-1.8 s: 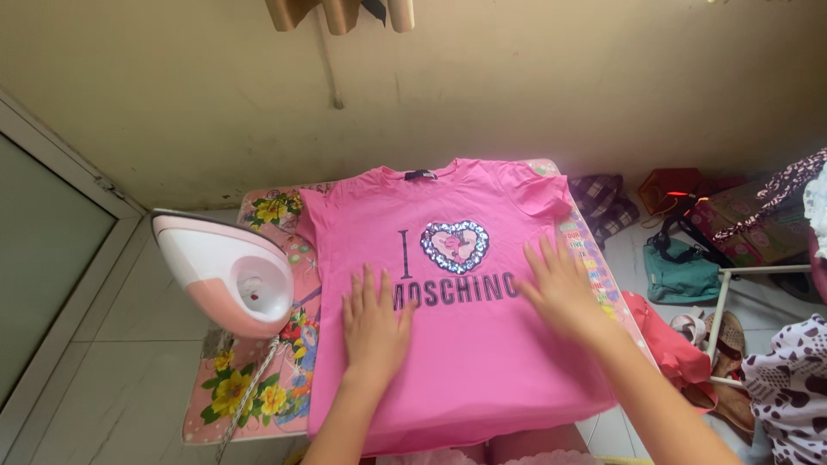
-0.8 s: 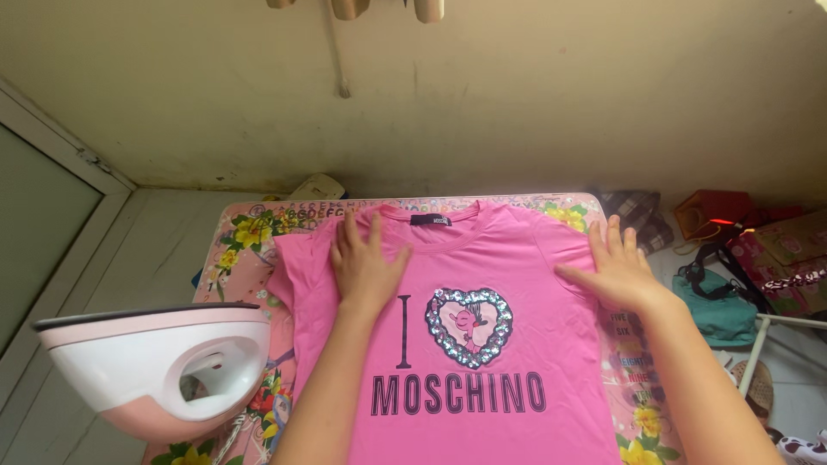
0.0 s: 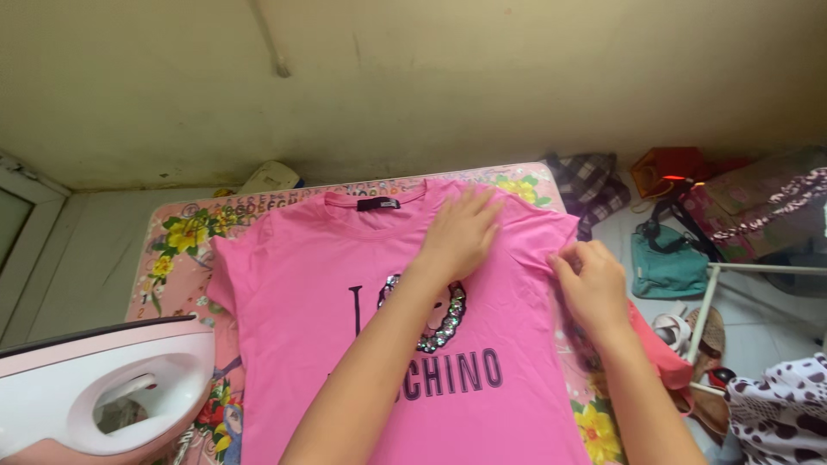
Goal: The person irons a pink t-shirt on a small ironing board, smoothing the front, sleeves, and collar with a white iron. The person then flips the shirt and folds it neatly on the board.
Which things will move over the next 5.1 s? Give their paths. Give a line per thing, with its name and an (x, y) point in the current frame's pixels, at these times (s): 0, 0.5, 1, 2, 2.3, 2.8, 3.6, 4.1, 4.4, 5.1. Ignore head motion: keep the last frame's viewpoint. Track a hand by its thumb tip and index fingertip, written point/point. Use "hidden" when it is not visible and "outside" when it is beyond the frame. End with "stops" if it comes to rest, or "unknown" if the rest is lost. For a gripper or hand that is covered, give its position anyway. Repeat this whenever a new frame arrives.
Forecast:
pink printed t-shirt: (407, 359) (405, 337) (402, 369) (387, 413) stops
white and pink iron: (103, 394) (103, 394) (103, 394) (244, 418) (266, 381) (264, 395) (280, 345) (256, 422) (275, 337) (267, 408)
left hand: (495, 228)/(499, 201) (523, 219)/(521, 187) (216, 456)/outside (245, 354)/(209, 321) (271, 320)/(247, 297) (269, 333)/(242, 290) (287, 286)/(268, 248) (267, 358)/(240, 314) (277, 271)/(246, 238) (269, 344)/(236, 308)
right hand: (550, 259)/(563, 261) (543, 233)/(553, 231) (511, 269)/(515, 242) (360, 386)/(373, 323) (358, 389)/(368, 328) stops

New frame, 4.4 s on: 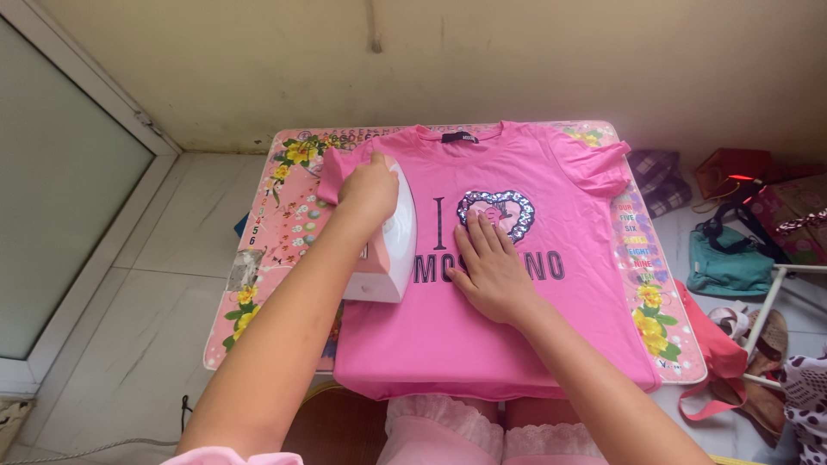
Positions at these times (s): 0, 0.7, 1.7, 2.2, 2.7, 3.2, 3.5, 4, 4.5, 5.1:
white and pink iron: (381, 235) (378, 277) (380, 266) (395, 215) (393, 227) (395, 210) (392, 221) (395, 208) (389, 228) (393, 219)
left hand: (394, 174)/(372, 150) (390, 220)/(366, 194) (396, 210)/(378, 187) (411, 158)/(397, 143) (406, 167)/(393, 154) (409, 151)/(394, 134) (408, 161)/(393, 141) (411, 148)/(395, 134) (406, 167)/(389, 151) (410, 158)/(394, 144)
right hand: (450, 269)/(462, 225) (451, 267)/(462, 224) (451, 271)/(463, 227) (456, 274)/(467, 229) (455, 277)/(466, 232) (453, 280)/(465, 234) (451, 278)/(464, 232) (518, 229)/(533, 197) (533, 222)/(545, 189) (536, 222)/(547, 188)

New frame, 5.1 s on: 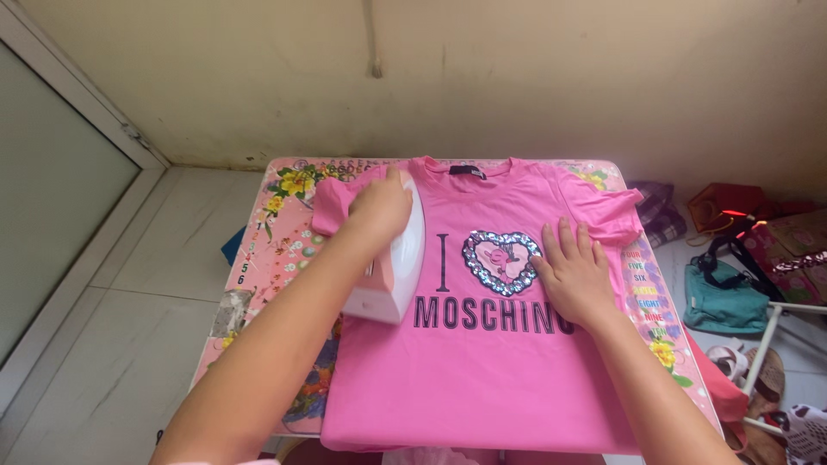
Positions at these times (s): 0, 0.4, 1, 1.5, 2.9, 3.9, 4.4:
white and pink iron: (388, 249) (389, 244) (380, 265) (389, 238) (366, 305) (359, 327) (387, 226)
left hand: (408, 193)/(392, 176) (407, 185)/(390, 170) (403, 209)/(387, 188) (409, 180)/(392, 163) (392, 250)/(377, 221) (383, 274)/(369, 237) (405, 169)/(389, 154)

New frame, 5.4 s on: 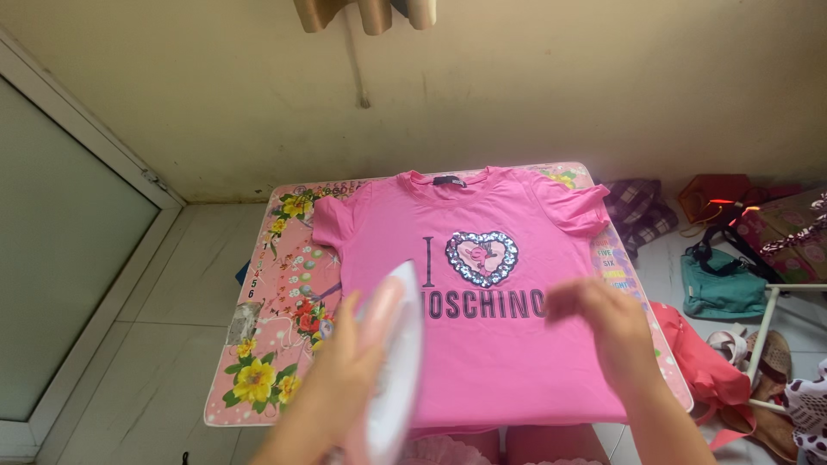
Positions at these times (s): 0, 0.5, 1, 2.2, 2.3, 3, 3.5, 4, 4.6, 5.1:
white and pink iron: (380, 367) (690, 333) (636, 316) (597, 285) (587, 264) (589, 274) (576, 252) (579, 258) (593, 288) (560, 230)
left hand: (378, 334)/(356, 294) (791, 439)/(742, 362) (438, 265)/(426, 239) (480, 292)/(494, 257) (487, 291)/(502, 255) (488, 286)/(505, 262) stops
right hand: (583, 294)/(553, 302) (772, 372)/(732, 343) (625, 278)/(627, 287) (573, 241)/(594, 253) (562, 222)/(583, 230) (566, 236)/(588, 249) (547, 214)/(577, 227) (551, 218)/(577, 234) (570, 244)/(592, 262) (536, 185)/(556, 193)

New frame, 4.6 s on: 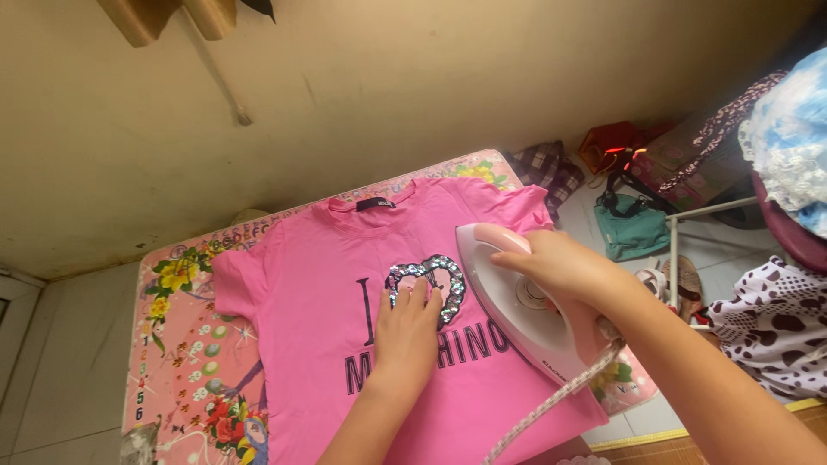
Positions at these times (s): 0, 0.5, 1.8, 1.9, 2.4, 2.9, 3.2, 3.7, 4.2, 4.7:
white and pink iron: (532, 302) (485, 240) (538, 304) (524, 287) (518, 278) (527, 286) (526, 286) (543, 322) (482, 232) (567, 353)
right hand: (499, 262)/(524, 271) (449, 198)/(472, 200) (501, 261)/(530, 265) (490, 245)/(522, 255) (483, 233)/(514, 247) (490, 240)/(524, 250) (489, 241)/(520, 252) (503, 266)/(537, 277) (451, 190)/(460, 185) (530, 301)/(561, 298)

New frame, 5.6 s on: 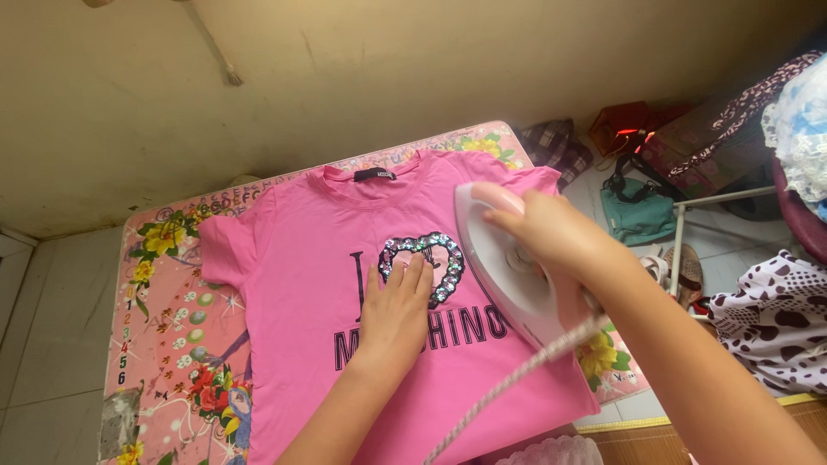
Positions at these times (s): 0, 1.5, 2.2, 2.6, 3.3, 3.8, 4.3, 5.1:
pink printed t-shirt: (416, 325) (416, 325) (410, 277) (397, 288) (397, 301) (401, 307) (400, 307) (437, 318)
white and pink iron: (523, 265) (542, 274) (519, 254) (523, 238) (489, 223) (551, 253) (521, 237) (500, 121)
left hand: (415, 301)/(424, 262) (411, 299)/(428, 267) (524, 161)/(529, 155) (454, 142)/(461, 130) (417, 177)/(414, 159) (415, 179)/(411, 164) (412, 178)/(409, 163) (512, 99)/(477, 92)
right hand: (502, 245)/(502, 209) (520, 202)/(551, 211) (502, 209)/(540, 213) (514, 173)/(547, 188) (470, 165)/(488, 165) (546, 188)/(572, 208) (514, 172)/(536, 196) (575, 86)/(546, 93)

